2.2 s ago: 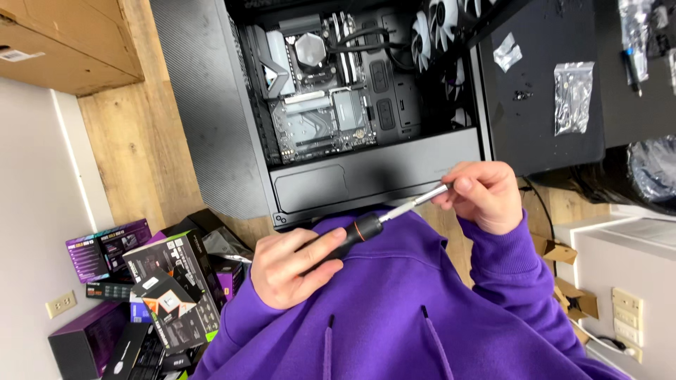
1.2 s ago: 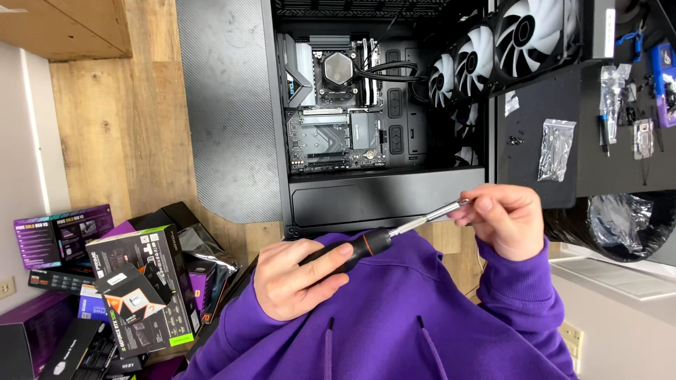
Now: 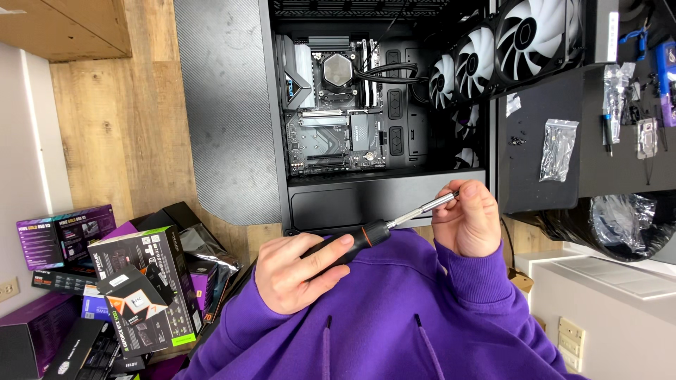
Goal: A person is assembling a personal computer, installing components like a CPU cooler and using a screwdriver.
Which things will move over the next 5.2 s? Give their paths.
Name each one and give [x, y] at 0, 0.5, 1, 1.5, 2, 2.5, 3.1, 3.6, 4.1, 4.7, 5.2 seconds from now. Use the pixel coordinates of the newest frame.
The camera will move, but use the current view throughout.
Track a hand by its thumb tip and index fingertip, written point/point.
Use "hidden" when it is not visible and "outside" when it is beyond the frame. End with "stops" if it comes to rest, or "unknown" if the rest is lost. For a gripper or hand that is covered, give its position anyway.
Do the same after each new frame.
black and orange screwdriver: [380, 230] [386, 237] [390, 239] [334, 219] [279, 238] [277, 221] [292, 85] [386, 7] [393, 16] hidden hidden
thin black cooler cable: [393, 21] [393, 21] [393, 21] [393, 21] [371, 41] [358, 60] [374, 119] [377, 107] [374, 112] stops
small black screw: [457, 193] [468, 198] [469, 194] [409, 157] [336, 165] [329, 150] hidden hidden hidden hidden hidden
left hand: [346, 268]/[347, 242] [353, 273]/[352, 249] [360, 277]/[358, 259] [282, 250]/[308, 224] [238, 283]/[252, 248] [240, 263]/[250, 232] [263, 114]/[248, 92] [397, 14]/outside [398, 26]/[396, 11] [397, 22]/[402, 26] [412, 12]/[393, 18]
right hand: [468, 186]/[455, 186] [479, 191]/[465, 195] [478, 186]/[467, 182] [443, 90]/[413, 80] [375, 12]/[386, 19] [378, 67]/[367, 60] [371, 170]/[365, 166] [379, 172]/[372, 169] [370, 175]/[367, 169] stops

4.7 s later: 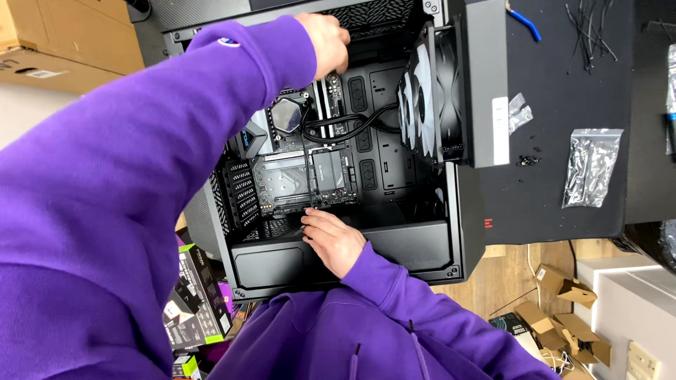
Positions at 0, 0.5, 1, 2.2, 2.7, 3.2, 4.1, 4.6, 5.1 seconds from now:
thin black cooler cable: [307, 171] [310, 171] [308, 173] [308, 171] [308, 172] [309, 171] [308, 172] [308, 171] [310, 127]
left hand: [327, 64]/[338, 64] [331, 57]/[313, 66] [318, 83]/[311, 70] [326, 72]/[314, 62] [311, 71]/[306, 63] [326, 77]/[317, 64] [314, 63]/[305, 61] [321, 54]/[312, 52] [162, 213]/[156, 183]
right hand: [304, 238]/[303, 231] [305, 237]/[304, 231] [305, 239]/[304, 233] [304, 236]/[304, 230] [304, 237]/[303, 231] [304, 236]/[303, 230] [304, 237]/[304, 231] [305, 236]/[305, 231] [313, 131]/[315, 132]

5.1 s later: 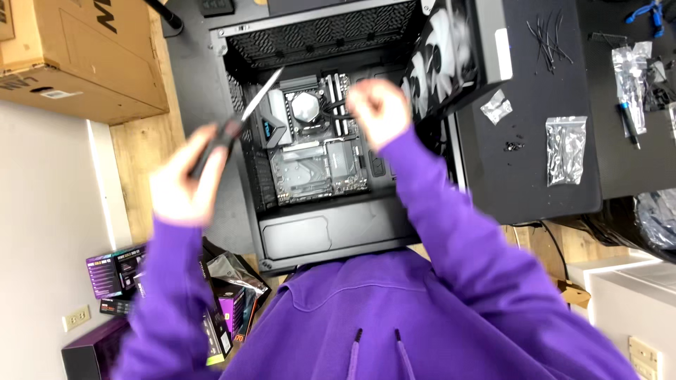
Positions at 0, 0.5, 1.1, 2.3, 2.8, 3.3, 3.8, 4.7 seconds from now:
black and orange screwdriver: [235, 127] [229, 231] [285, 211] [418, 277] [398, 299] [361, 314] [297, 344] [262, 161]
thin black cooler cable: [340, 103] [341, 35] [341, 35] hidden hidden hidden hidden hidden
small black screw: hidden hidden hidden [505, 219] [488, 253] [455, 285] outside hidden
left hand: [230, 154]/[225, 131] [217, 264]/[207, 246] [273, 244]/[267, 225] [391, 318]/[380, 288] [363, 334]/[360, 301] [322, 343]/[321, 310] [263, 332]/[299, 326] [258, 173]/[252, 163]
right hand: [348, 99]/[347, 103] [343, 142]/[339, 116] [519, 194]/[523, 185] [511, 221]/[504, 218] [490, 257]/[483, 250] [456, 291]/[454, 280] outside/[307, 373] [428, 167]/[418, 172]

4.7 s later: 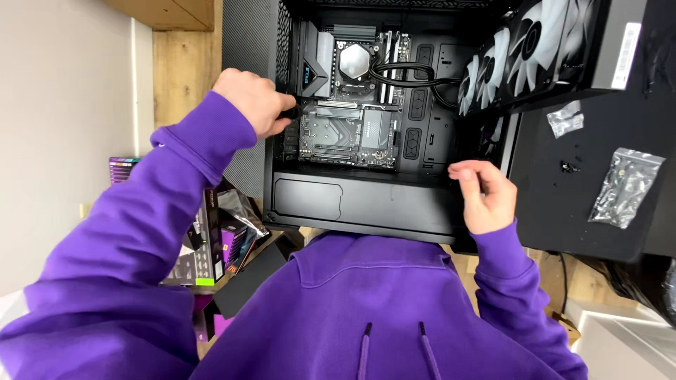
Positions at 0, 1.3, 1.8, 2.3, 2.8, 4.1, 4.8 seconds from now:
black and orange screwdriver: [292, 110] [295, 151] [295, 155] [301, 152] [305, 155] [294, 155] [304, 154]
left hand: [284, 122]/[281, 109] [287, 166]/[285, 152] [290, 162]/[281, 158] [285, 160]/[287, 157] [287, 165]/[283, 162] [283, 165]/[274, 161] [282, 165]/[277, 166]
right hand: [469, 167]/[455, 168] [435, 174]/[431, 180] [432, 174]/[428, 180] stops

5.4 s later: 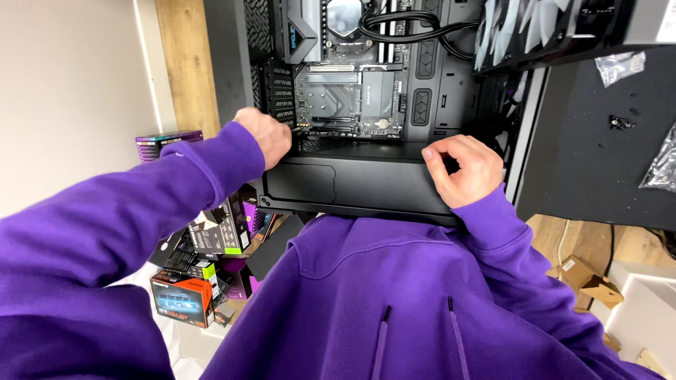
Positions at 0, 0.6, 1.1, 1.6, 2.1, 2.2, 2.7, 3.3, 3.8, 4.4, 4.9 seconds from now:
black and orange screwdriver: [297, 131] [294, 136] [290, 129] [250, 151] [328, 217] [338, 225] [343, 229] [352, 225] [369, 203] [255, 77] [287, 60]
small black screw: hidden hidden hidden hidden [410, 163] [422, 180] [440, 185] [450, 183] [460, 158] [305, 63] hidden
left hand: [274, 142]/[268, 147] [282, 143]/[271, 140] [288, 139]/[272, 133] [238, 185]/[237, 163] [302, 245]/[300, 215] [309, 252]/[309, 222] [313, 255]/[316, 226] [322, 252]/[321, 224] [325, 214]/[353, 207] [234, 96]/[230, 69] [275, 73]/[269, 61]
right hand: [428, 148]/[429, 155] [644, 157]/[648, 144] [624, 120]/[628, 116] [674, 129]/[672, 125] [420, 153]/[406, 165] [422, 160]/[406, 168] [452, 174]/[431, 175] [464, 172]/[442, 172] [473, 148]/[446, 151] [491, 131]/[482, 125] [486, 135]/[465, 139]

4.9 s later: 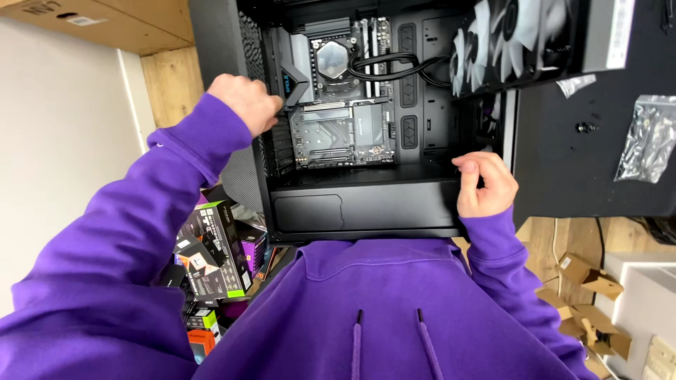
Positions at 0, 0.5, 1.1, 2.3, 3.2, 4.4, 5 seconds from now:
left hand: [273, 121]/[266, 111] [271, 121]/[264, 111] [277, 113]/[261, 106] [280, 113]/[269, 104] [258, 130]/[257, 116] [271, 124]/[261, 118] [273, 121]/[262, 126]
right hand: [473, 157]/[455, 163] [469, 157]/[451, 166] [470, 159]/[453, 167] [463, 162]/[447, 171] [462, 162]/[446, 172] [300, 101]/[287, 90] [313, 104]/[292, 99]

